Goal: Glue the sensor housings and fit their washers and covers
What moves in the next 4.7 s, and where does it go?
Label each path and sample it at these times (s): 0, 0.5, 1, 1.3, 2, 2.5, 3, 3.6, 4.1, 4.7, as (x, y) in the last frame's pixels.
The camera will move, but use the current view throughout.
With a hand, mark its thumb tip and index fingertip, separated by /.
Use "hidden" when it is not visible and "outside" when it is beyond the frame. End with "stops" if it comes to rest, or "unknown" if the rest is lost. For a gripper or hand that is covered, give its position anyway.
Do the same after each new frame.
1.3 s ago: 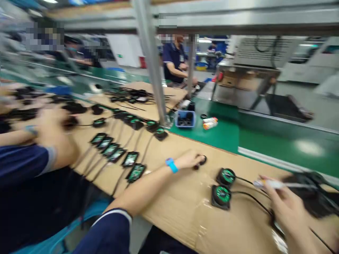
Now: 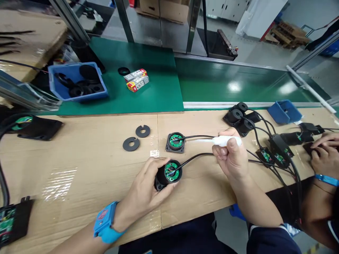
white glue bottle: (225, 141) (217, 162) (210, 168) (209, 168) (208, 168) (208, 170) (216, 162) (202, 167) (204, 162) (222, 142)
black cabled sensor housing: (169, 174) (167, 189) (168, 189) (167, 189) (167, 189) (167, 190) (171, 188) (172, 189) (173, 190) (176, 191)
left hand: (171, 178)/(170, 161) (171, 190)/(177, 166) (171, 189)/(177, 167) (170, 189)/(175, 169) (170, 187)/(176, 168) (171, 192)/(176, 168) (175, 196)/(179, 172) (178, 199)/(180, 171) (176, 197)/(181, 175) (182, 149)/(174, 136)
right hand: (231, 137)/(222, 137) (213, 164)/(207, 161) (199, 177)/(200, 170) (199, 178)/(200, 170) (198, 178)/(199, 171) (194, 181)/(198, 170) (213, 165)/(205, 160) (188, 180)/(192, 169) (192, 169)/(195, 166) (225, 135)/(215, 141)

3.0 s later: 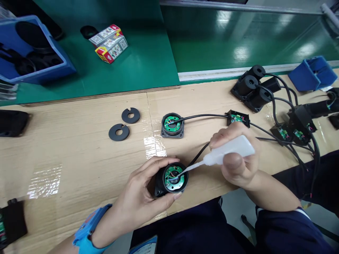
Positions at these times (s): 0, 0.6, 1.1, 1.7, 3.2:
white glue bottle: (229, 152) (209, 160) (211, 153) (237, 120) (221, 145)
black cabled sensor housing: (171, 179) (173, 179) (174, 180) (178, 181) (178, 181)
black cabled sensor housing: (173, 125) (173, 125) (173, 125) (171, 127) (165, 154)
left hand: (177, 187)/(179, 161) (180, 190)/(181, 160) (178, 188)/(181, 163) (181, 133)/(169, 118) (173, 157)/(170, 138)
right hand: (225, 158)/(211, 148) (188, 181)/(193, 162) (192, 165)/(198, 157) (243, 109)/(224, 121) (203, 158)/(206, 141)

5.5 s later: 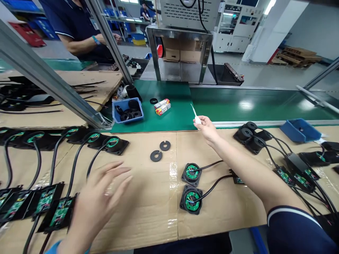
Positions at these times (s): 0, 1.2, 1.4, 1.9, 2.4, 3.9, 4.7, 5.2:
white glue bottle: (198, 120) (184, 117) stops
black slotted washer cover: (156, 156) (186, 200) (181, 198) (197, 202) (197, 199) (193, 198) stops
left hand: (137, 172)/(138, 166) (198, 208)/(186, 204) (192, 212)/(182, 203) (196, 213)/(201, 192) (199, 208)/(204, 186) (188, 198)/(201, 192) (193, 176)/(190, 162) (169, 144)/(157, 140)
right hand: (193, 120)/(194, 117) (208, 191)/(210, 190) (209, 195)/(213, 194) (210, 197)/(214, 194) (207, 219)/(207, 211) (200, 211)/(205, 215) (199, 212)/(200, 209) (199, 210)/(199, 209)

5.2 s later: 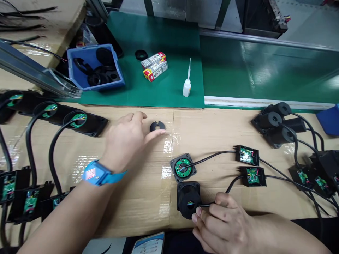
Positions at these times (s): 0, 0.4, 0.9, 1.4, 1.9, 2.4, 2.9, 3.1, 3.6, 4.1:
black slotted washer cover: (157, 128) (157, 133) (187, 166) (186, 165) (183, 167) stops
left hand: (163, 128)/(146, 119) (164, 136)/(161, 125) (193, 173)/(190, 156) (195, 176)/(191, 159) (185, 171)/(191, 160) (186, 181)/(190, 176) (184, 178)/(190, 176) (178, 182)/(188, 178) (181, 182)/(189, 177) (178, 181)/(194, 172)
right hand: (195, 225)/(195, 220) (195, 225)/(195, 223) (194, 226)/(197, 226) (195, 224)/(196, 224) (195, 226)/(199, 227) (190, 227)/(190, 227) (193, 222)/(192, 225) (193, 221)/(192, 224) (197, 219)/(193, 224) (197, 218)/(191, 221)

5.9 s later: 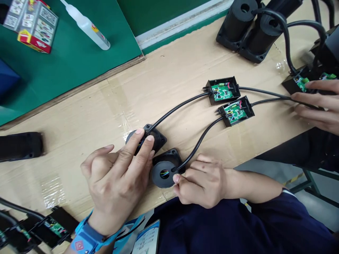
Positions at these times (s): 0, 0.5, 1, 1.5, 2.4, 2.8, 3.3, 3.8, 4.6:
black cabled sensor housing: (146, 141) (141, 139) (131, 139) (127, 142) (128, 146) (125, 148) (130, 148) (128, 140) (137, 133)
left hand: (147, 154)/(154, 135) (146, 149)/(150, 140) (144, 149)/(150, 143) (142, 151)/(144, 144) (129, 149)/(127, 117) (134, 152)/(127, 123) (135, 142)/(135, 117) (144, 150)/(138, 142) (161, 183)/(142, 171)
right hand: (176, 179)/(185, 184) (159, 143)/(164, 132) (152, 146)/(172, 140) (144, 147)/(154, 144) (149, 146)/(154, 140) (145, 150)/(152, 142) (149, 149)/(156, 142) (149, 185)/(147, 139) (166, 142)/(192, 139)

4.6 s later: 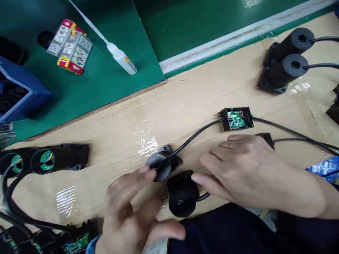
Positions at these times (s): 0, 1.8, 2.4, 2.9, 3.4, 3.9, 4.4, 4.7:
black slotted washer cover: (182, 202) (176, 198) (222, 92) (224, 100) stops
black slotted washer cover: (158, 168) (159, 164) (242, 66) (242, 73) stops
black cabled sensor housing: (183, 194) (177, 191) (219, 97) (219, 101) stops
black cabled sensor housing: (163, 164) (164, 164) (236, 74) (237, 81) stops
black cabled sensor housing: (58, 158) (58, 158) (58, 158) (58, 158) (58, 158) (59, 152) (83, 150) (149, 133)
black cabled sensor housing: (16, 164) (16, 164) (16, 164) (16, 164) (16, 164) (32, 166) (82, 178) (149, 165)
left hand: (181, 214)/(163, 201) (176, 187)/(159, 161) (217, 113)/(213, 51) outside/(23, 239) outside (9, 146)/(30, 135) (57, 164)/(75, 146) (122, 179)/(136, 142)
right hand: (192, 179)/(213, 171) (254, 160)/(251, 128) (288, 150)/(314, 129) outside outside outside outside/(213, 236) (324, 200)/(288, 187)

